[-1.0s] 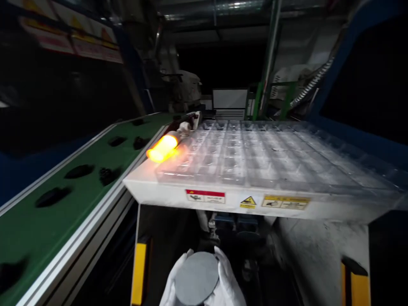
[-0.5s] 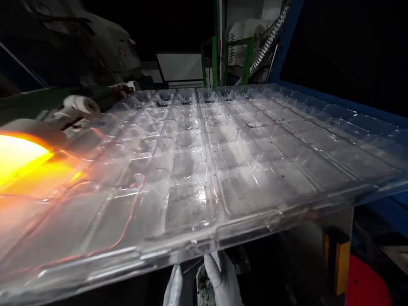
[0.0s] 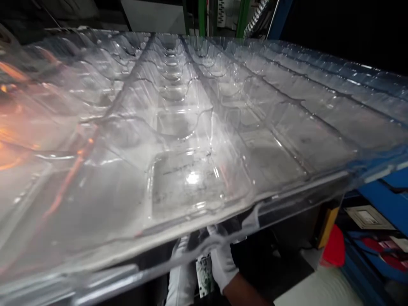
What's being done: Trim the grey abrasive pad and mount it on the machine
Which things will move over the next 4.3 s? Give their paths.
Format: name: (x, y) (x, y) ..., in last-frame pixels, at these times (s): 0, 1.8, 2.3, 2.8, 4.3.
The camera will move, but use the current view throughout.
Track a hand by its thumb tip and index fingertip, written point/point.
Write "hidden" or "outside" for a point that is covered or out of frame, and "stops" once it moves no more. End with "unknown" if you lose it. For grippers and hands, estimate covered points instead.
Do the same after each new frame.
left hand: (192, 234)/(192, 223) (190, 231)/(201, 225) (190, 226)/(199, 223) (183, 236)/(178, 226) (187, 266)/(192, 260)
right hand: (209, 215)/(203, 221) (213, 215)/(210, 230) unknown

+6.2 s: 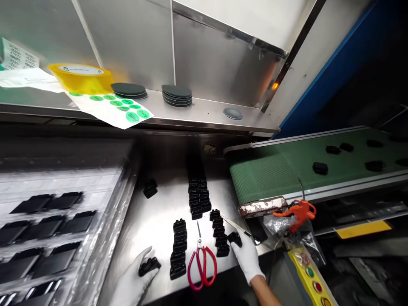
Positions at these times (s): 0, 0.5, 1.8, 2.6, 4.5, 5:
small black plastic part: (235, 239) (240, 244) outside hidden hidden hidden
right hand: (235, 244)/(235, 228) (242, 246)/(242, 234) outside outside (392, 262)/(397, 274) (346, 288)/(330, 274)

